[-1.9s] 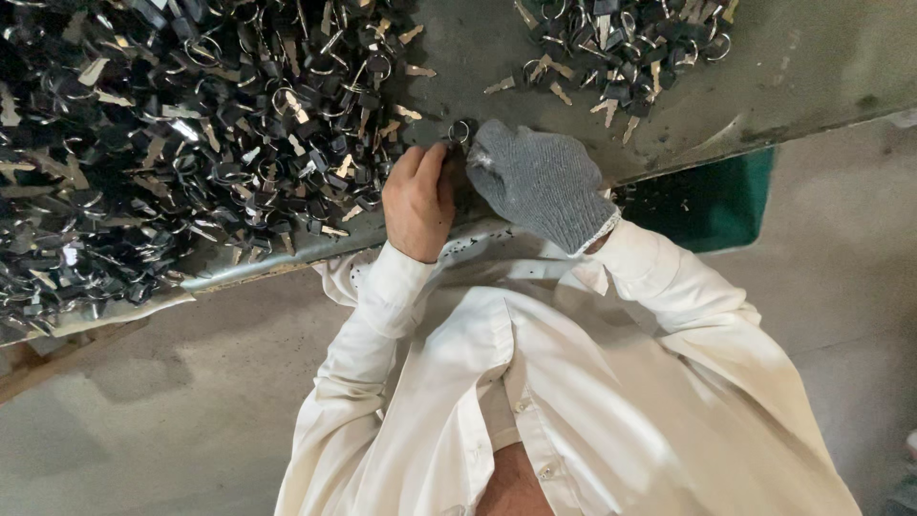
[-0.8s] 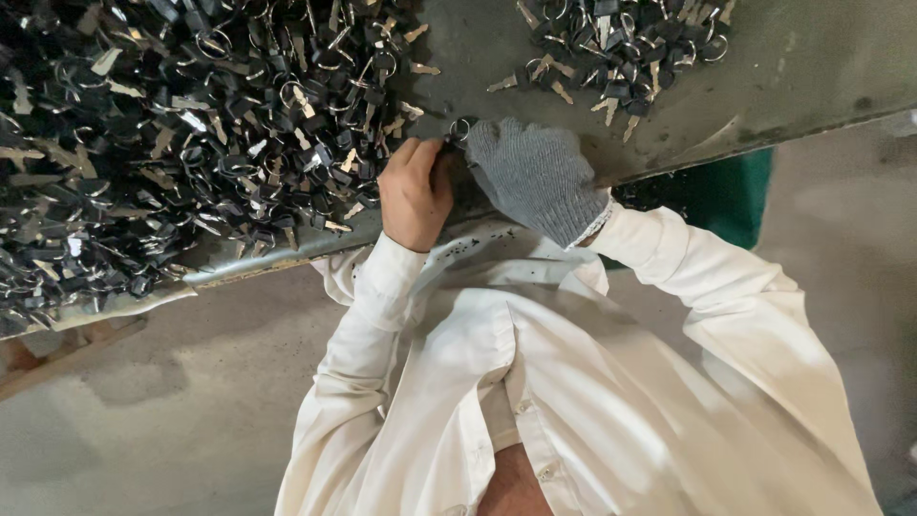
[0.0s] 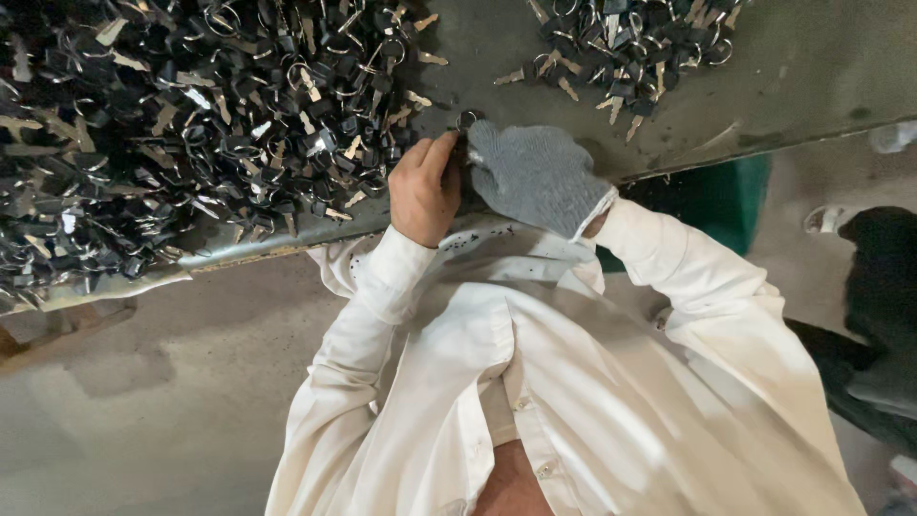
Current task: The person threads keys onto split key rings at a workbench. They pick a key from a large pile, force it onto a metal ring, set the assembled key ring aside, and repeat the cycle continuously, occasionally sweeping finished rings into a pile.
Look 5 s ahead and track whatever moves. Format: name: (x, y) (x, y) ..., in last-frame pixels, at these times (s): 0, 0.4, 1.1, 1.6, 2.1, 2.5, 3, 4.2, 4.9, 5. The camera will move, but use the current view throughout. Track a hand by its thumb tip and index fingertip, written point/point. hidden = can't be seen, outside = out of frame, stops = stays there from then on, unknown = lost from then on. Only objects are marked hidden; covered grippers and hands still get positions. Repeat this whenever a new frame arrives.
small trimming knife with wrapped handle: (474, 156) (486, 158) (524, 123) (478, 145) (495, 156) (494, 123) (520, 107) (484, 132) (487, 133) (518, 118)
pair of black-headed keys on a ring: (464, 128) (458, 136) (480, 136) (462, 133) (477, 139) (510, 47) hidden hidden hidden hidden
pair of black-headed keys on a ring: hidden hidden hidden hidden hidden hidden (451, 129) (462, 111) (464, 111) (476, 124)
left hand: (448, 162)/(452, 130) (457, 154)/(448, 119) (464, 158)/(461, 141) (450, 170)/(455, 150) (469, 160)/(471, 126) (414, 132)/(413, 93) (458, 141)/(453, 110) (450, 148)/(439, 123) (450, 142)/(443, 135) (471, 150)/(463, 140)
right hand: (473, 171)/(488, 146) (477, 178)/(495, 146) (511, 138)/(534, 112) (484, 160)/(493, 135) (483, 177)/(484, 159) (492, 149)/(496, 99) (497, 136)/(521, 88) (475, 148)/(492, 121) (479, 146)/(499, 117) (498, 140)/(522, 111)

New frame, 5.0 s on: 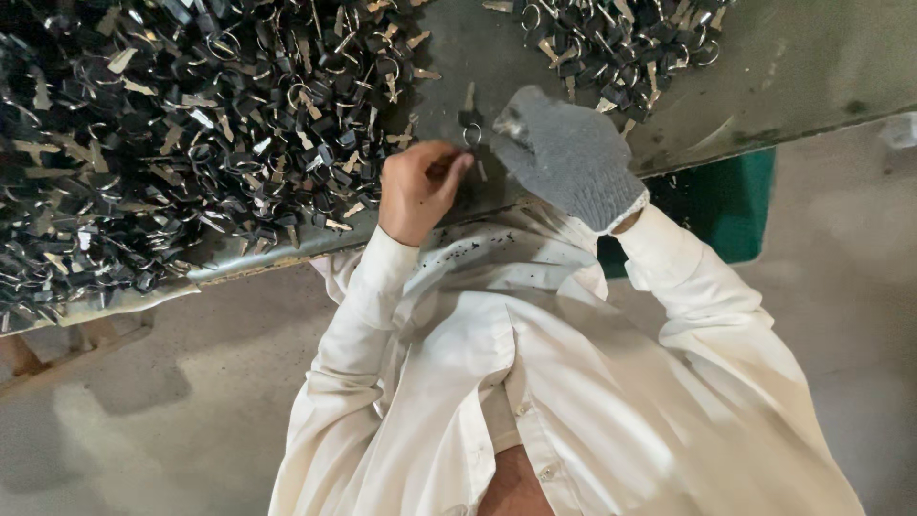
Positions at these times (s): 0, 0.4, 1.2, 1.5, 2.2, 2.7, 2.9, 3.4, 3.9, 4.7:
small trimming knife with wrapped handle: (510, 125) (502, 152) hidden hidden (474, 152) (484, 150) (486, 159) (489, 161) (490, 165) (502, 115)
small heap of ringed keys: (620, 39) (620, 39) (620, 39) (620, 39) (620, 39) (620, 39) (620, 39) (620, 39) (620, 39) (645, 17)
left hand: (467, 159)/(459, 149) (467, 145)/(457, 133) (454, 160)/(456, 143) (449, 166)/(454, 141) (445, 177)/(451, 158) (448, 166)/(445, 127) (456, 162)/(454, 119) (456, 162)/(442, 126) (459, 171)/(452, 133) outside
right hand: (491, 147)/(514, 118) (493, 169)/(513, 146) (481, 164)/(497, 141) (485, 167)/(499, 141) (480, 164)/(487, 136) (476, 163)/(488, 133) (481, 175)/(492, 146) (478, 176)/(492, 142) (475, 181)/(487, 152) (517, 120)/(505, 89)

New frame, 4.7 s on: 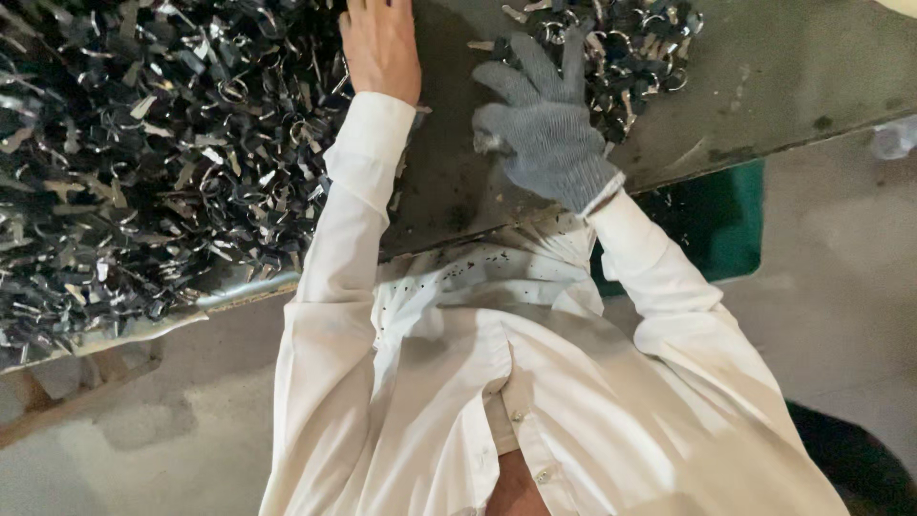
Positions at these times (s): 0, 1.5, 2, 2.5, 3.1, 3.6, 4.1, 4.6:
small trimming knife with wrapped handle: (489, 142) hidden (744, 186) (509, 159) (483, 181) (486, 182) (488, 183) (474, 177)
pair of black-headed keys on a ring: hidden (426, 178) (422, 177) (476, 173) (467, 161) stops
left hand: (396, 8)/outside (424, 172)/(421, 158) (422, 171)/(419, 157) (464, 182)/(460, 167) (456, 187)/(454, 170) (452, 193)/(455, 170) stops

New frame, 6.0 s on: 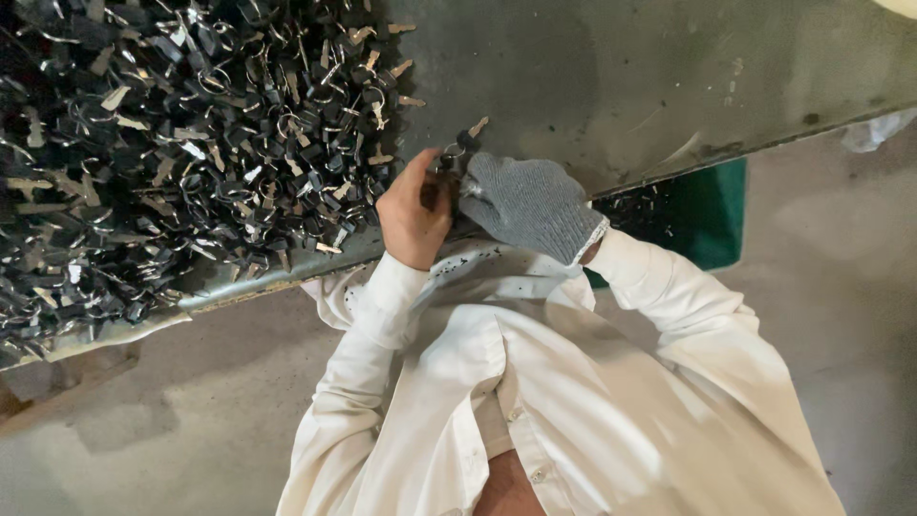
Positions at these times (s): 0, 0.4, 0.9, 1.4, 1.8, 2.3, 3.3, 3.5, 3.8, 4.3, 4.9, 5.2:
small trimming knife with wrapped handle: (470, 188) (474, 189) (487, 171) (467, 178) (459, 173) (465, 191) (473, 196) (477, 182) (470, 173) (458, 170) stops
pair of black-headed keys on a ring: (456, 152) (446, 170) (458, 187) (454, 152) (451, 152) (447, 150) (453, 168) (443, 148) (447, 158) (444, 157) stops
left hand: (442, 186)/(433, 152) (440, 192)/(437, 162) (452, 194)/(452, 169) (437, 194)/(434, 171) (436, 191)/(436, 175) (434, 189)/(432, 163) (446, 193)/(450, 160) (440, 184)/(435, 152) (439, 206)/(441, 166) (435, 204)/(437, 167) (430, 196)/(435, 170) (433, 181)/(429, 163)
right hand: (466, 201)/(480, 174) (463, 208)/(470, 179) (475, 205)/(478, 149) (464, 184)/(478, 169) (463, 179)/(475, 164) (465, 196)/(479, 174) (460, 208)/(462, 170) (471, 196)/(480, 172) (468, 183)/(481, 171) (460, 181)/(470, 162) (463, 177)/(475, 163) (466, 181)/(479, 167)

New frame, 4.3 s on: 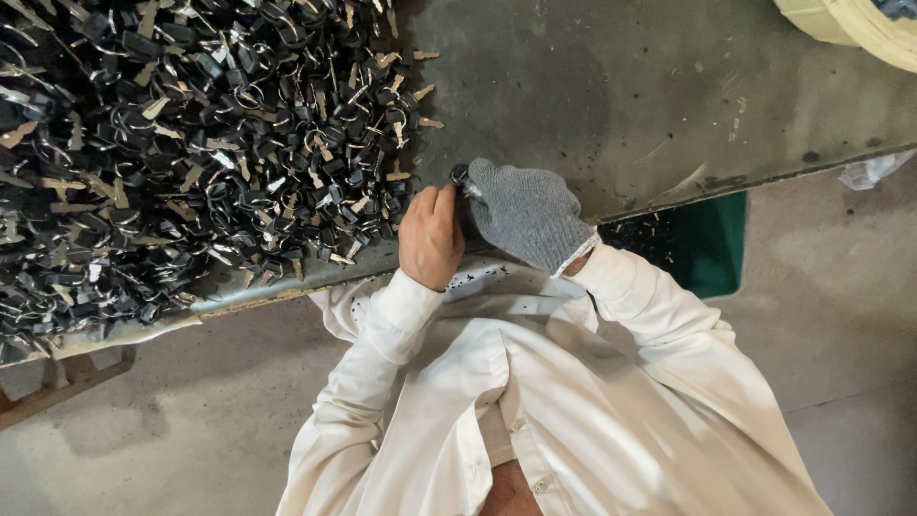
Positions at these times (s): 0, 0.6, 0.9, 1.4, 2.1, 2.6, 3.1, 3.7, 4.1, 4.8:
small trimming knife with wrapped handle: (471, 189) (472, 187) (475, 191) (468, 188) (476, 191) (482, 193) (496, 177) (511, 158) (495, 169) (478, 191)
pair of black-headed keys on a ring: (458, 176) (456, 175) (455, 172) (458, 176) (456, 179) (459, 178) (473, 166) (569, 110) stops
left hand: (447, 221)/(451, 186) (442, 213)/(449, 189) (446, 198)/(443, 182) (447, 204)/(449, 184) (445, 210)/(446, 189) (449, 205)/(446, 193) (447, 212)/(453, 179) (409, 190)/(415, 149) (453, 187)/(444, 172) (453, 198)/(447, 182)
right hand: (473, 200)/(484, 182) (476, 196)/(488, 184) (479, 201)/(492, 187) (482, 200)/(497, 187) (476, 205)/(491, 188) (473, 207)/(488, 191) (483, 195)/(502, 170) (501, 178)/(517, 140) (482, 190)/(495, 145) (473, 202)/(487, 186)

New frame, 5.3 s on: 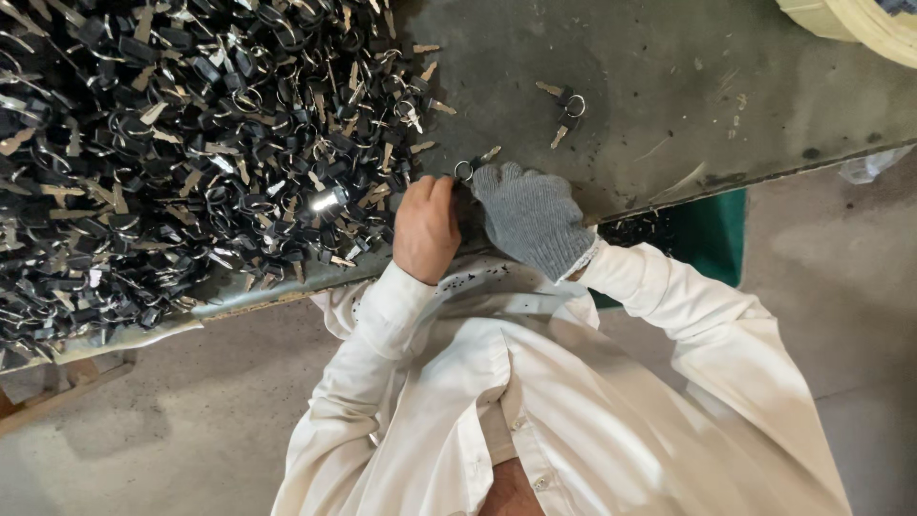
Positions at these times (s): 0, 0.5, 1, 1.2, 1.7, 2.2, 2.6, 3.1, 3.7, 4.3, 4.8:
small trimming knife with wrapped handle: (479, 191) (480, 191) (481, 184) (482, 196) (492, 198) (481, 188) (482, 184) (505, 174) (503, 179) (475, 201) hidden
pair of black-headed keys on a ring: (466, 169) (464, 172) (464, 165) (460, 169) (465, 171) (457, 173) (458, 171) (462, 175) (471, 183) (457, 188) (455, 185)
left hand: (445, 207)/(449, 181) (449, 204)/(449, 186) (444, 198)/(447, 168) (455, 190)/(447, 157) (456, 198)/(452, 171) (453, 213)/(457, 184) (449, 206)/(455, 183) (453, 203)/(453, 189) (456, 205)/(454, 181) (447, 202)/(444, 186) (437, 215)/(441, 190)
right hand: (484, 203)/(494, 185) (477, 200)/(491, 182) (478, 195)/(492, 175) (474, 213)/(484, 181) (485, 206)/(500, 191) (484, 197)/(501, 184) (481, 194)/(501, 177) (487, 189)/(509, 170) (487, 202)/(499, 171) (470, 216)/(487, 199) (471, 211)/(488, 194)

